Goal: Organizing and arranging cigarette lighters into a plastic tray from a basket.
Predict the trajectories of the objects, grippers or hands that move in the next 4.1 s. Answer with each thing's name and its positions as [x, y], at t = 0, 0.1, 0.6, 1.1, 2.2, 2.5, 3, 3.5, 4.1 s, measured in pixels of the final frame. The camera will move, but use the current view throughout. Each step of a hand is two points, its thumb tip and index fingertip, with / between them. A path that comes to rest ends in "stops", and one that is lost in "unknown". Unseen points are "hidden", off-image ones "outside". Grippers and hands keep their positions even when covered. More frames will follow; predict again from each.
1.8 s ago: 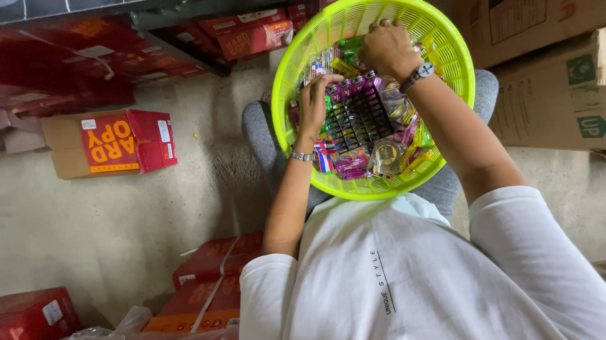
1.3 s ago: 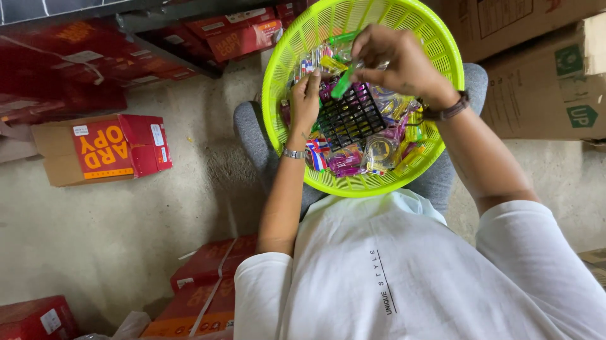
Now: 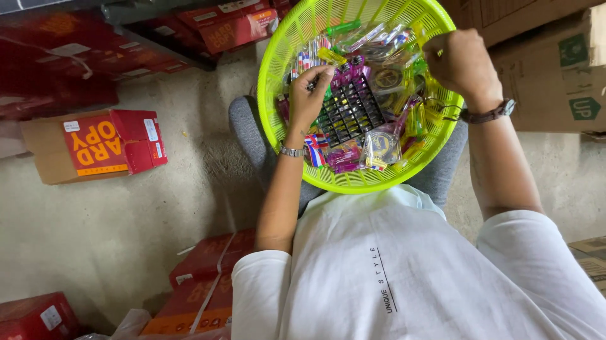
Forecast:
green lighter: [419, 66] [419, 66] [417, 63] hidden [338, 88] [338, 87] [334, 89] [333, 90] [351, 90]
left hand: [331, 71]/[333, 67] [332, 71]/[334, 67] [332, 72]/[335, 68] [332, 72]/[334, 68] [326, 73]/[331, 67] [328, 72]/[332, 66] [328, 73]/[333, 66] [332, 75]/[334, 69] [351, 89]/[348, 81]
right hand: [430, 51]/[426, 51] [429, 60]/[429, 62] [418, 65]/[418, 58] [417, 53]/[415, 48] [354, 88]/[343, 74] [352, 87]/[343, 79] [348, 88]/[342, 81] [346, 91]/[340, 84] [327, 53]/[318, 52]

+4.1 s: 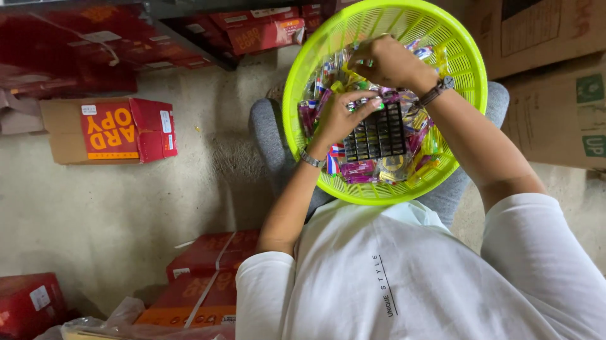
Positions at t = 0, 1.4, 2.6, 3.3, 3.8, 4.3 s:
black plastic grid tray: [373, 130] [378, 133] [383, 132] [383, 131] [384, 135] [383, 137]
green lighter: hidden [413, 102] [417, 93] [422, 94] [434, 95] [441, 87]
green lighter: hidden hidden hidden hidden [422, 112] [383, 109]
left hand: [378, 104]/[375, 96] [369, 98]/[376, 87] [379, 105]/[386, 90] [379, 104]/[387, 89] [387, 111]/[393, 88] [392, 115]/[386, 102]
right hand: [358, 67]/[349, 65] [404, 101]/[399, 88] [434, 144]/[434, 133] [430, 148]/[437, 126] [441, 111]/[447, 97] [395, 114]/[392, 109]

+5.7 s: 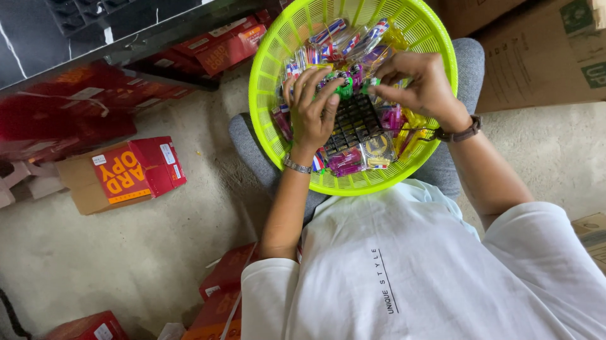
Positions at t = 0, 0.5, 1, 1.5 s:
black plastic grid tray: [351, 121] [344, 120] [342, 122] [339, 113]
green lighter: [372, 88] [358, 83] [355, 87] [352, 73]
left hand: [337, 96]/[342, 83] [300, 81]/[302, 76] [295, 82]/[299, 78] [280, 74]/[286, 70]
right hand: [374, 90]/[380, 79] [374, 83]/[371, 74] [364, 88]/[360, 80] [370, 80]/[368, 45]

